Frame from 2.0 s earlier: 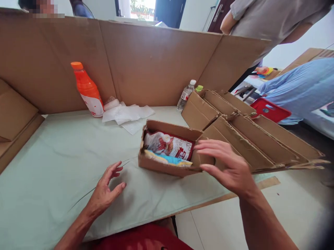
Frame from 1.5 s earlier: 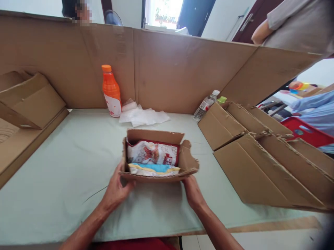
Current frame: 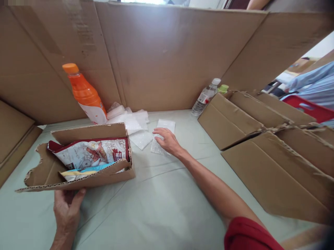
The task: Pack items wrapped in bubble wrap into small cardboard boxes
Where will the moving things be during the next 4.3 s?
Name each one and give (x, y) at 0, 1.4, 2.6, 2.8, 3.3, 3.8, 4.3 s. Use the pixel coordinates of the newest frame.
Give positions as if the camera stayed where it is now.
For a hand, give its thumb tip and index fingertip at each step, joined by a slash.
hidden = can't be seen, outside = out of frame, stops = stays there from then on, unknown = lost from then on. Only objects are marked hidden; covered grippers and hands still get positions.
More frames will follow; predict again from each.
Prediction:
cardboard box with white and blue snack bags: (83, 158) (80, 173) stops
long bubble wrap strip: (163, 135) (206, 244) (156, 189) (156, 182) (160, 195) (160, 210) (154, 217)
left hand: (86, 185)/(74, 183) outside/(163, 230) (142, 238)/(147, 219) (145, 223)/(155, 209) (148, 216)/(151, 202) (150, 225)/(151, 208) (145, 220)/(143, 203)

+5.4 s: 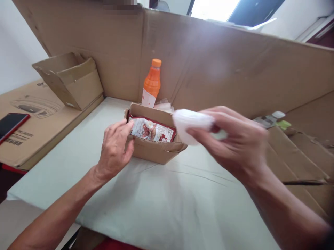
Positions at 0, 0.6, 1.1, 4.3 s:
cardboard box with white and blue snack bags: (153, 135) (150, 133) (151, 134) (70, 115)
long bubble wrap strip: (192, 126) (146, 135) hidden hidden
left hand: (132, 143)/(137, 124) (125, 144)/(121, 124) (134, 147)/(129, 134) (177, 241)/(185, 223)
right hand: (189, 128)/(189, 129) (157, 124)/(154, 122) (170, 155)/(171, 146) unknown

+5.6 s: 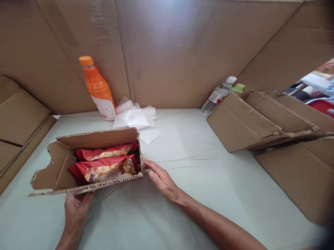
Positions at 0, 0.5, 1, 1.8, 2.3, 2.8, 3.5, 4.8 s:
cardboard box with red snack bags: (94, 163) (100, 161) (104, 159) (95, 164) (95, 164) (95, 164) (95, 164) (89, 165)
bubble wrap sheet: (149, 135) (146, 128) (155, 152) (152, 201) (154, 203) (154, 212) (150, 216) (110, 171)
right hand: (148, 171)/(140, 162) (152, 132)/(147, 126) (168, 163)/(161, 159) (157, 242)/(148, 237) (162, 236)/(155, 227) (169, 233)/(163, 225) (156, 218)/(157, 203) (124, 162)/(132, 168)

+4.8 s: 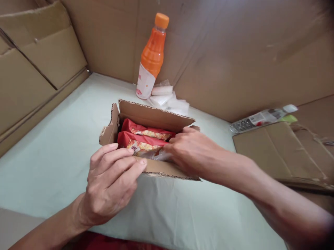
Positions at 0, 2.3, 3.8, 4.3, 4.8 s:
cardboard box with red snack bags: (146, 142) (102, 104) (83, 73) stops
cardboard box with white carton: (275, 154) (275, 154) (275, 154) (281, 159) (271, 192)
bubble wrap sheet: (156, 154) (93, 112) hidden hidden hidden
left hand: (129, 169)/(144, 165) (78, 104)/(89, 105) (109, 131)/(108, 125) (181, 247)/(194, 228) (167, 202)/(167, 183)
right hand: (165, 150)/(172, 159) (113, 140)/(120, 124) (131, 188)/(132, 173) (302, 163)/(324, 158) (295, 234)/(276, 225)

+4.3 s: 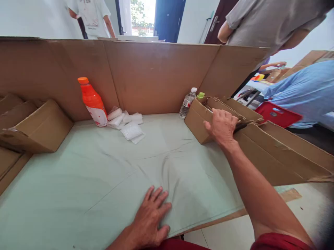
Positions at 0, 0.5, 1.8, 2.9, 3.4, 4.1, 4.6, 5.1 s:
cardboard box with white carton: (205, 122) (197, 145) (92, 155) (88, 162) (88, 162) (98, 146) (101, 145) (108, 138)
bubble wrap sheet: (132, 131) (132, 131) (132, 128) (162, 164) stops
left hand: (165, 228)/(172, 205) (134, 192)/(135, 179) (86, 178)/(76, 178) unknown
right hand: (205, 119)/(211, 111) (202, 160)/(197, 162) (136, 137)/(131, 132) (140, 214)/(139, 211) (143, 209)/(141, 206) (146, 214)/(142, 209) (143, 213)/(141, 208) (142, 206)/(140, 203)

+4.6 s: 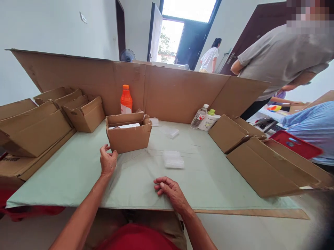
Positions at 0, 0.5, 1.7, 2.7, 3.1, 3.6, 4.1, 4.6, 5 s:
cardboard box with white carton: (129, 133) (134, 130) (137, 126) (135, 125) stops
bubble wrap sheet: (171, 132) (171, 132) (171, 132) (170, 134) (163, 141) (165, 142) (158, 146) (159, 154) (152, 163)
left hand: (115, 150)/(109, 144) (118, 145)/(116, 141) (123, 144)/(119, 136) (124, 144)/(123, 143) (124, 146)/(124, 144) (126, 147)/(125, 145) (145, 160)/(147, 148) (149, 167)/(155, 167) (138, 173)/(144, 173)
right hand: (159, 182)/(156, 182) (159, 178)/(156, 178) (147, 145)/(152, 137) (171, 133)/(169, 131) (167, 155)/(167, 158) (179, 156)/(171, 150) (159, 156)/(155, 155) (177, 158)/(176, 155) (188, 149)/(189, 152)

